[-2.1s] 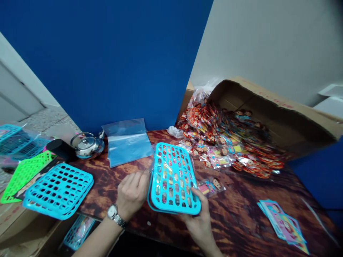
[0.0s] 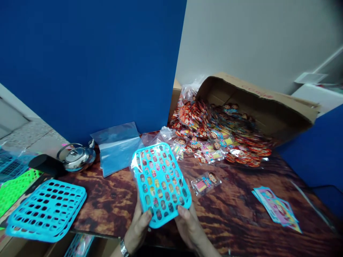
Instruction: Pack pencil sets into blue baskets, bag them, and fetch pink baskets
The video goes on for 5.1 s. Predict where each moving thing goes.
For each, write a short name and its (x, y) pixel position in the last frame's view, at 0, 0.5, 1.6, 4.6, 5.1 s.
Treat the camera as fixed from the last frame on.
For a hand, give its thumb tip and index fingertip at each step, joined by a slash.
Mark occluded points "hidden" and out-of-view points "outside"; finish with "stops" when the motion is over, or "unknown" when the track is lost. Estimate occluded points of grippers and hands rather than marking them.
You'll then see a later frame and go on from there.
bagged blue basket of pencil sets: (161, 183) (164, 183) (163, 180) hidden (162, 175)
pink cartoon label card: (281, 211) (281, 211) (281, 211) (281, 211) (275, 202)
left hand: (150, 209)/(148, 188) (132, 208)/(141, 186) (154, 193)/(155, 184) unknown
right hand: (182, 204)/(182, 182) (182, 206)/(182, 181) (178, 199)/(182, 185) (275, 202)/(284, 200) (269, 203)/(283, 196)

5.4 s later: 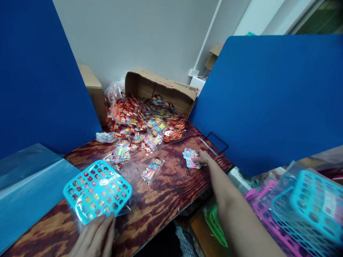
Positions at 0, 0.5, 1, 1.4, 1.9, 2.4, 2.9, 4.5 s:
bagged blue basket of pencil sets: (98, 191) (99, 192) (97, 194) (97, 194) (95, 195) (95, 194) (99, 197) (112, 198)
pink cartoon label card: (193, 158) (174, 162) (132, 225) (108, 213) (104, 198) (97, 188) (88, 193) (113, 194)
left hand: (106, 232)/(116, 223) (109, 224)/(113, 215) (110, 223)/(114, 212) (110, 227)/(113, 216) (109, 229)/(113, 217) (108, 230)/(114, 216) (123, 252)/(128, 237) (99, 221)/(100, 205)
right hand: (193, 160)/(197, 154) (184, 158)/(185, 157) (146, 209)/(149, 206) (135, 225)/(133, 211) (117, 235)/(109, 215) (110, 217)/(99, 202) (140, 234)/(124, 236) (132, 220)/(131, 185)

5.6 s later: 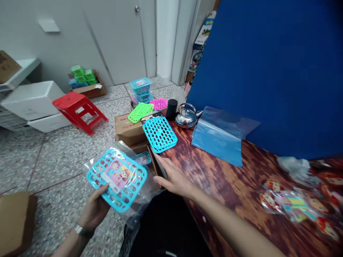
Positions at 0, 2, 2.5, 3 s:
bagged blue basket of pencil sets: (117, 178) hidden hidden (143, 170)

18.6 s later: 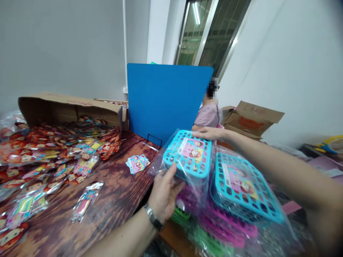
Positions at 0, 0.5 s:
bagged blue basket with label: (189, 155) (129, 159)
left hand: (176, 163)/(176, 164) (107, 186)/(114, 174)
right hand: (190, 134)/(195, 139) (151, 133)/(148, 133)

